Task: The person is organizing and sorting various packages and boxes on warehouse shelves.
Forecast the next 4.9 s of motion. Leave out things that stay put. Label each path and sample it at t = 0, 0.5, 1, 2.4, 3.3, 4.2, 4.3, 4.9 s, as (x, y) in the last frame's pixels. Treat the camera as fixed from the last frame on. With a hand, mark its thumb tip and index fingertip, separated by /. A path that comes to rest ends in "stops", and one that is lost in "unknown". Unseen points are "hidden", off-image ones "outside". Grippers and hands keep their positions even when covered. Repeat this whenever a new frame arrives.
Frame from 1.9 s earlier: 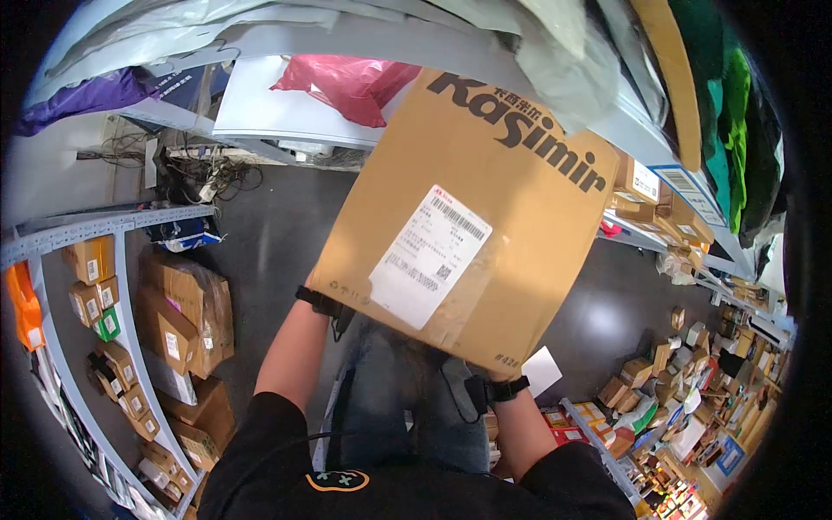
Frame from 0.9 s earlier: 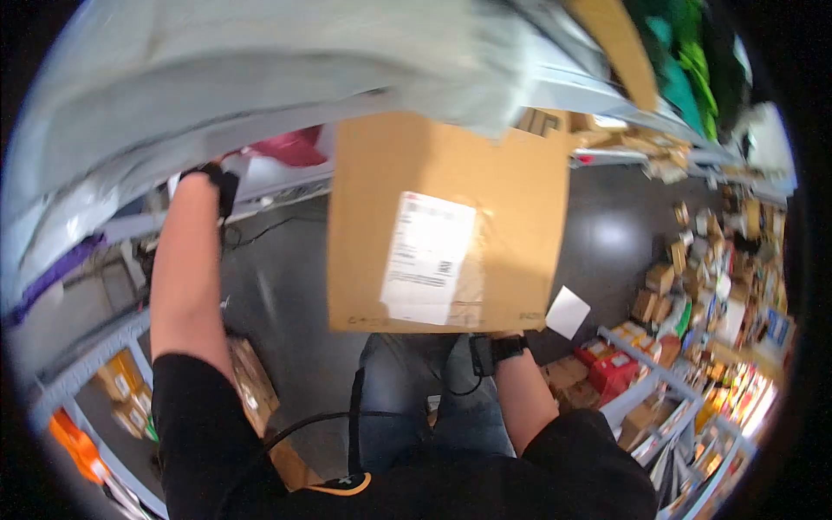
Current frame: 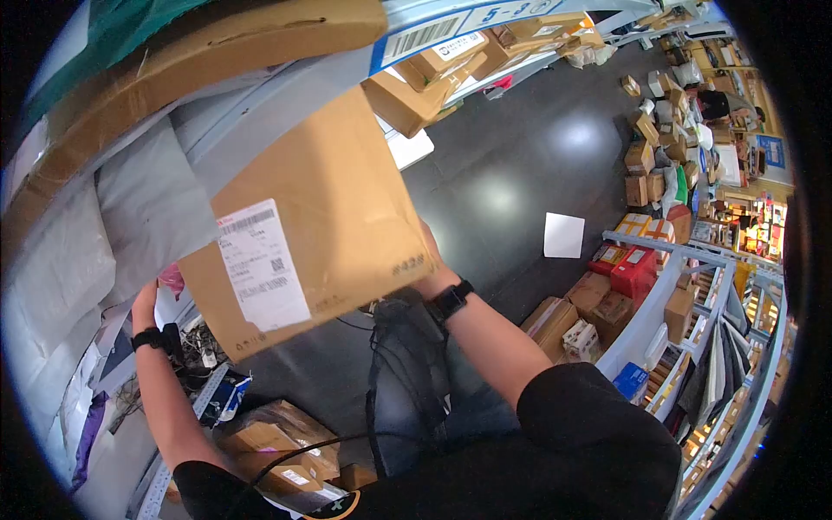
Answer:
large Kasimir cardboard box: (308, 221) (305, 191) stops
pink plastic mailer: (172, 278) (168, 249) stops
small YBK cardboard box: (439, 57) (439, 57) (437, 61) (505, 177) (436, 322) (209, 283) stops
medium cardboard box with red print: (416, 95) (416, 95) (436, 93) (521, 136) (565, 263) (480, 112) (478, 111) (460, 110)
left hand: (149, 260)/(143, 264) (248, 328)/(256, 333) (444, 88)/(398, 78) (510, 185)/(474, 162) (419, 347)/(430, 315) (179, 337)/(168, 299) (182, 325)/(172, 291) (182, 314)/(185, 295)
right hand: (397, 210)/(380, 201) (457, 136)/(466, 123) (476, 36)/(458, 29) (576, 194)/(580, 136) (644, 340)/(645, 255) (596, 138)/(539, 126) (589, 125)/(531, 117) (549, 85)/(497, 91)

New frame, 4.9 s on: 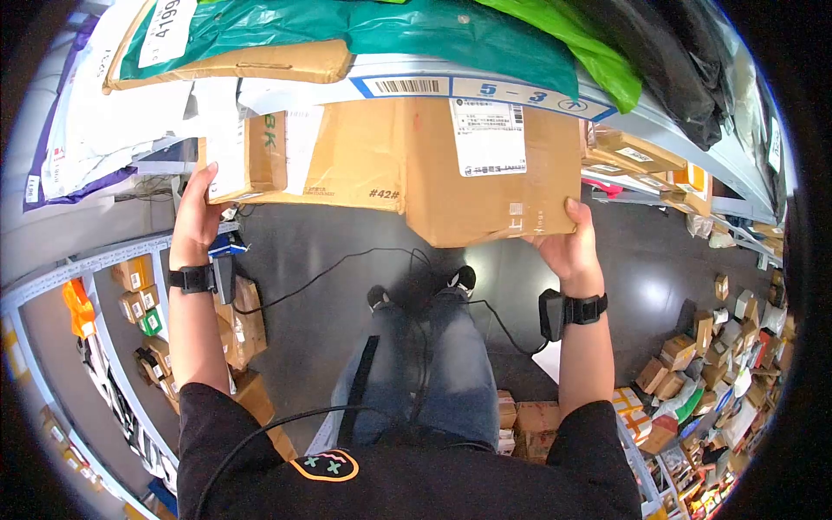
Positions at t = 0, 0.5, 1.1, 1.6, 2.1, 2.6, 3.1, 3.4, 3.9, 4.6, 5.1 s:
large Kasimir cardboard box: (348, 153) (348, 153) (348, 153) (348, 153) (348, 153) (348, 153) (460, 130) (478, 127) (540, 144) (566, 152) (507, 164)
small YBK cardboard box: (243, 156) (247, 152) (249, 155) (250, 147) (248, 144) (273, 137) (364, 110) (382, 101) (444, 104) (465, 111) (495, 119)
medium cardboard box with red print: (494, 169) (494, 173) (474, 170) (482, 169) (496, 168) (524, 282) (554, 281) (549, 284) (544, 286) (546, 295) (599, 305)
left hand: (209, 163)/(223, 155) (210, 163)/(223, 157) (214, 163)/(229, 155) (213, 162)/(221, 146) (211, 162)/(225, 154) (231, 140)/(249, 132) (329, 83)/(346, 93) (340, 78)/(357, 77) (418, 66)/(435, 69) (425, 99)/(421, 84) (465, 106)/(420, 87)
right hand: (573, 196)/(534, 174) (575, 200)/(536, 173) (555, 201)/(508, 178) (555, 202)/(528, 175) (564, 216)/(536, 186) (558, 350)/(540, 324) (582, 324)/(559, 310) (574, 328)/(553, 315) (571, 330)/(549, 318) (572, 354)/(567, 327) (620, 394)/(604, 352)

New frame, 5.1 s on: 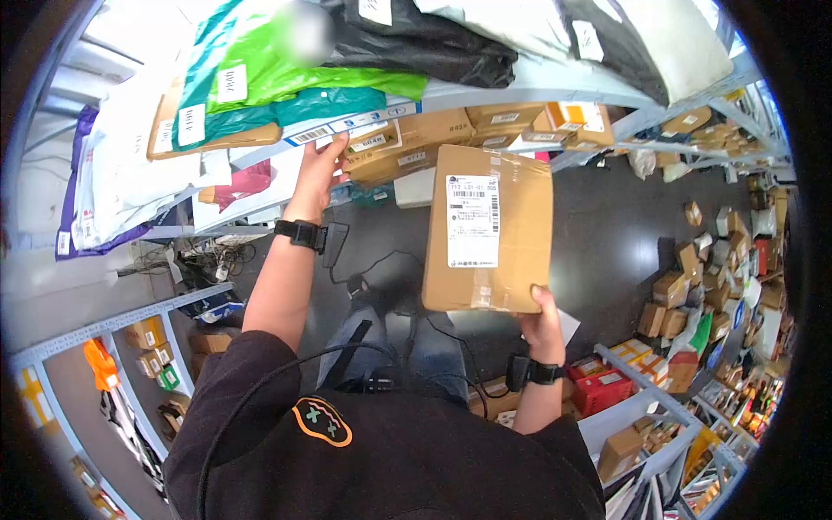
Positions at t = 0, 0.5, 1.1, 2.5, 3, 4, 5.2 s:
small YBK cardboard box: (372, 136) (364, 140) (357, 143) (232, 234) (291, 171) (312, 152) hidden
medium cardboard box with red print: (489, 229) (466, 194) (448, 199) (302, 181) (324, 189) (315, 166) (315, 166)
left hand: (346, 135)/(328, 133) (338, 138)/(331, 136) (327, 142)/(332, 139) (222, 258)/(230, 243) (290, 175)/(291, 168) (293, 172)/(294, 160) (274, 194)/(280, 192)
right hand: (536, 287)/(519, 267) (534, 241)/(500, 230) (506, 252)/(484, 234) (327, 186)/(335, 177) (342, 191)/(350, 185) (435, 159)/(480, 143) (391, 220)/(391, 236)

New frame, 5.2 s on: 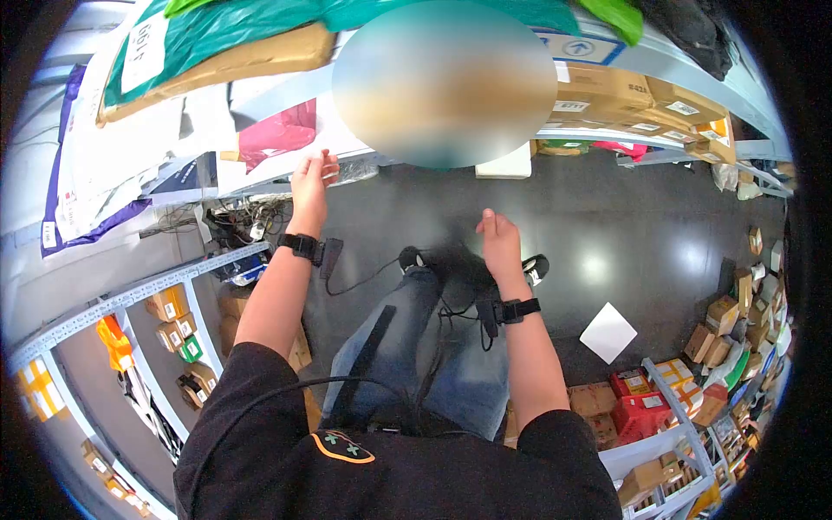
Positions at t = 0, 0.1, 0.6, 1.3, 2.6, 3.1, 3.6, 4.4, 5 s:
pink plastic mailer: (278, 134) (278, 134) (278, 134) (287, 132) (295, 124) (237, 154) (255, 149) stops
small tape-wrapped brown box: (230, 156) (230, 156) (230, 156) (230, 156) (225, 151) (204, 216) (376, 248) (656, 285) (493, 251)
left hand: (318, 154)/(327, 151) (311, 162)/(318, 159) (348, 119)/(345, 106) (262, 137)/(251, 132) (240, 160)/(224, 137) (197, 234)/(195, 223) (356, 285)/(345, 237) (595, 250)/(598, 236) (350, 156)/(327, 145)
right hand: (487, 209)/(483, 229) (465, 210)/(467, 236) (424, 237)/(428, 256) (454, 246)/(457, 234) (285, 120)/(309, 99) (245, 153)/(268, 129) (356, 265)/(398, 243) (658, 308)/(652, 277) (499, 289)/(511, 225)

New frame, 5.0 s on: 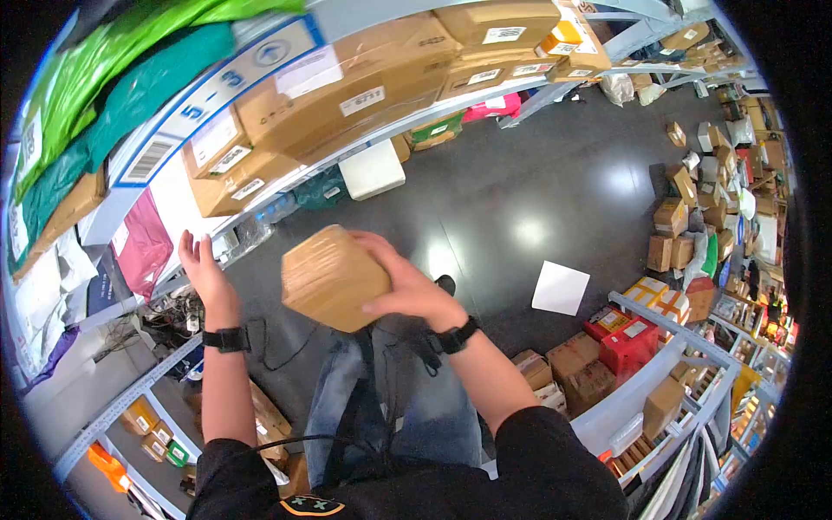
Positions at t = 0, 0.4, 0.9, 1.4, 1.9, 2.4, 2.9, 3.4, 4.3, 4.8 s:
large Kasimir cardboard box: (345, 84) (345, 84) (345, 84) (345, 84) (345, 84) (345, 84) (345, 93) (295, 119) (270, 146) (270, 146)
small YBK cardboard box: (218, 143) (218, 143) (223, 154) (214, 167) (177, 196) (170, 204) stops
medium cardboard box with red print: (234, 182) (234, 182) (225, 177) (211, 190) (189, 214) (182, 226) stops
small tape-wrapped brown box: (334, 278) (233, 240) (226, 228) (220, 226) (195, 252) (364, 173) (403, 122) (362, 150) (584, 180) (545, 79)
left hand: (202, 236)/(186, 232) (211, 202)/(218, 193) (203, 196)/(201, 179) (194, 202)/(209, 200) (169, 230)/(177, 216) (208, 254)/(210, 239) (259, 137)/(257, 104) (204, 146)/(206, 126) (430, 107)/(410, 98) (440, 57)/(430, 55)
right hand: (363, 311)/(353, 243) (266, 268)/(261, 207) (265, 250)/(255, 195) (264, 235)/(245, 184) (232, 261)/(218, 219) (396, 214)/(403, 144) (434, 157)/(431, 99) (391, 189)/(377, 127) (567, 215)/(559, 172) (532, 124)/(526, 81)

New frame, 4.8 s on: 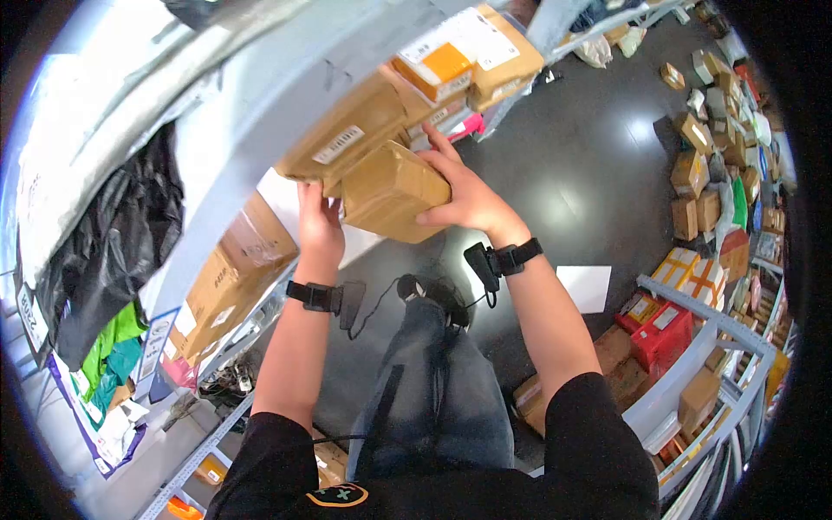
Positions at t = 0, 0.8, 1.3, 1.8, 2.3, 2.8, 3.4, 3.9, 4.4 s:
pink plastic mailer: (179, 373) (179, 373) (179, 373) (179, 373) (179, 373) (179, 373) (176, 369) (173, 385) (171, 390)
small tape-wrapped brown box: (394, 192) (367, 180) (382, 186) (368, 158) (387, 122) (387, 122) hidden hidden hidden
flat cardboard box labeled 8695: (341, 130) (337, 163) (282, 208) (282, 208) (282, 208) (282, 208) hidden hidden hidden
flat brown cardboard box with small label: (358, 160) (316, 201) (310, 222) (310, 222) (310, 222) (310, 222) hidden hidden hidden
left hand: (313, 179)/(315, 165) (294, 205)/(313, 187) (280, 274)/(294, 262) (317, 323)/(321, 312) (219, 349)/(223, 338) (209, 378)/(206, 375) (181, 361)/(165, 354) (177, 364)/(162, 364) (192, 358)/(197, 344)
right hand: (421, 225)/(411, 161) (402, 219)/(375, 170) (409, 198)/(399, 172) (398, 171)/(413, 154) (320, 267)/(322, 253) (299, 249)/(307, 245) (303, 375)/(303, 362) (296, 371)/(296, 355) (226, 378)/(212, 344)

